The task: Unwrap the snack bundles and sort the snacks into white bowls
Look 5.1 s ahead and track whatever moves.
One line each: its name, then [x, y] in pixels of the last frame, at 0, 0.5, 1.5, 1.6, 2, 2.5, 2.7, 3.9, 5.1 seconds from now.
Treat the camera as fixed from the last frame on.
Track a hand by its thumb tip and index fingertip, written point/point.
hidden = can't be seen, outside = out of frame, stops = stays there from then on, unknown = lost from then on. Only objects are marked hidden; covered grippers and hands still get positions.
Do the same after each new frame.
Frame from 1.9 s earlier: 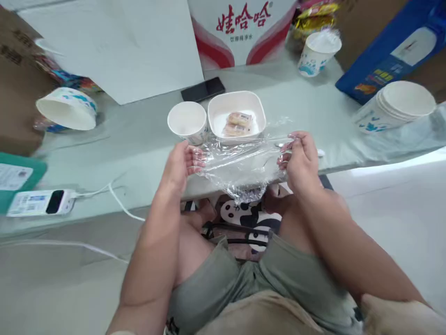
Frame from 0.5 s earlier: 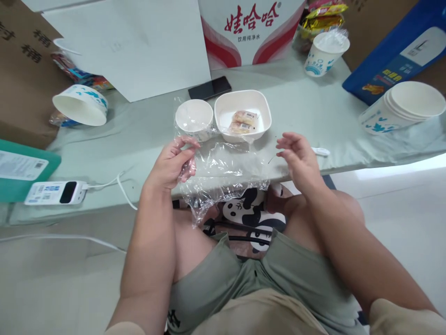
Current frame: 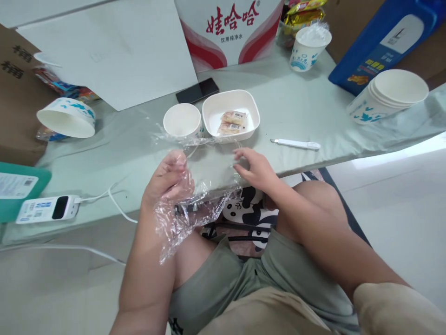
clear plastic wrap: [195, 191] [197, 183] [236, 177] [227, 178] [233, 183] [241, 167] [244, 163] [232, 174] [238, 167]
left hand: [187, 170]/[180, 170] [173, 157]/[167, 158] [182, 143]/[189, 152] [193, 148]/[188, 149] [205, 178]/[209, 155] [190, 142]/[203, 142] [239, 174]/[235, 165] [217, 155]/[205, 149] [223, 160]/[213, 162]
right hand: [235, 166]/[233, 160] [243, 154]/[251, 157] [307, 145]/[292, 176] [270, 172]/[275, 188] [260, 169]/[263, 158] [241, 164]/[241, 164] [244, 162]/[243, 159] [246, 164]/[257, 168] [255, 160]/[265, 166]

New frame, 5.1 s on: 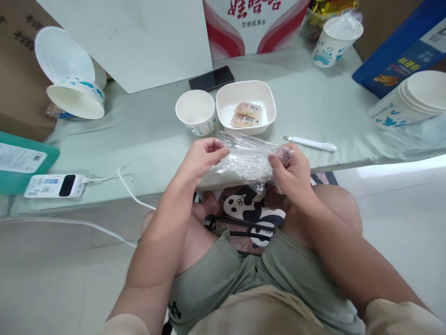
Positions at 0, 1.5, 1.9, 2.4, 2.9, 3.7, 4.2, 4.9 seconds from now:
clear plastic wrap: [249, 160] [253, 160] [251, 160] [247, 161] [245, 161] [248, 158] [257, 150] [245, 161]
left hand: [235, 152]/[224, 152] [232, 168]/[225, 159] [222, 140]/[217, 147] [234, 152]/[218, 155] [231, 158]/[217, 157] [237, 161]/[219, 161] [209, 138]/[194, 146] [230, 144]/[224, 148]
right hand: [268, 154]/[278, 162] [273, 150]/[283, 159] [273, 152]/[282, 159] [265, 157]/[275, 162] [263, 159]/[273, 165] [265, 157]/[276, 164] [275, 148]/[286, 158] [263, 159]/[273, 164]

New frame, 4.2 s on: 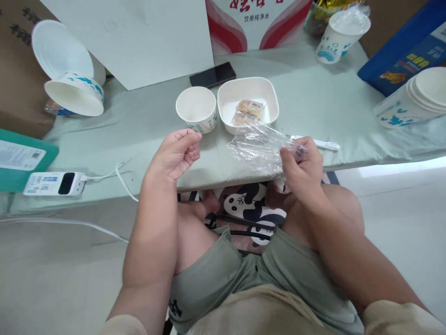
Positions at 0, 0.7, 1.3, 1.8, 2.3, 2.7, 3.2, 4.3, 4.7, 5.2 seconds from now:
clear plastic wrap: [259, 149] [246, 160] [241, 164] [244, 164] [246, 160] [244, 163] [245, 159] [252, 156] [250, 157] [247, 157]
left hand: [210, 136]/[195, 145] [231, 143]/[225, 147] [230, 150]/[210, 152] [229, 164]/[217, 150] [230, 162]/[221, 156] [231, 163]/[226, 164] [236, 155]/[215, 161] [233, 156]/[228, 149] [233, 150]/[224, 147] [233, 153]/[219, 150]
right hand: [278, 148]/[289, 157] [265, 158]/[275, 164] [262, 163]/[273, 166] [264, 161]/[274, 165] [267, 158]/[277, 162] [265, 164]/[273, 166] [266, 158]/[276, 163] [270, 153]/[282, 161] [268, 155]/[280, 161] [267, 156]/[278, 162]

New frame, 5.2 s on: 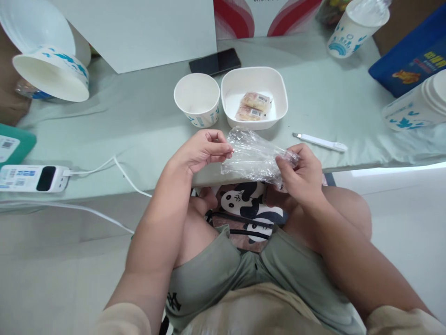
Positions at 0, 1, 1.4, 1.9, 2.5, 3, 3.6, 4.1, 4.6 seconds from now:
left hand: [239, 151]/[223, 147] [237, 151]/[225, 142] [237, 147]/[226, 134] [236, 154]/[224, 133] [237, 153]/[229, 142] [233, 150]/[232, 147] [243, 146]/[218, 152] [229, 126]/[220, 137] [236, 150]/[228, 149]
right hand: [275, 155]/[285, 162] [273, 157]/[283, 164] [270, 160]/[281, 166] [271, 158]/[282, 165] [270, 161]/[280, 166] [265, 154]/[277, 160] [268, 148]/[279, 156] [272, 145]/[282, 154] [272, 147]/[283, 154]

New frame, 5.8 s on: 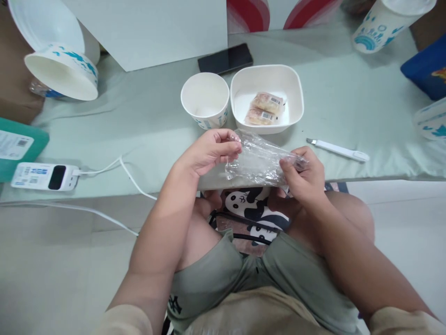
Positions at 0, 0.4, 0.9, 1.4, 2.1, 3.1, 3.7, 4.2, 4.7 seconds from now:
left hand: [247, 151]/[236, 145] [236, 147]/[230, 143] [241, 152]/[231, 146] [231, 143]/[227, 139] [237, 136]/[233, 144] [228, 120]/[228, 133] [224, 122]/[216, 135] [236, 121]/[224, 141] [229, 115]/[225, 137]

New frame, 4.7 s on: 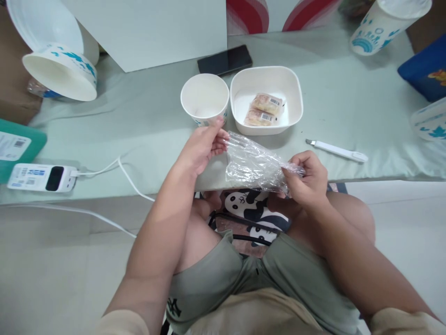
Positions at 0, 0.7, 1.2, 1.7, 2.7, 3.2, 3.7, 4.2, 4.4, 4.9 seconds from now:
clear plastic wrap: [255, 164] [263, 156] [262, 159] [262, 150] [258, 167] [260, 165] [261, 160] [248, 175] [242, 165] hidden
left hand: [229, 116]/[225, 138] [228, 114]/[239, 123] [236, 127]/[242, 139] [242, 147]/[229, 117] [259, 162]/[260, 158] [247, 155]/[243, 156] [253, 165]/[249, 145] [233, 157]/[236, 149] [214, 141]/[217, 133] [166, 120]/[160, 129]
right hand: [281, 166]/[292, 172] [288, 155]/[285, 157] [285, 153]/[288, 165] [303, 147]/[298, 144] [269, 170]/[267, 164] [293, 157]/[282, 166] [257, 167]/[259, 162] [262, 163]/[254, 169] [249, 159]/[254, 154] [206, 117]/[198, 111]

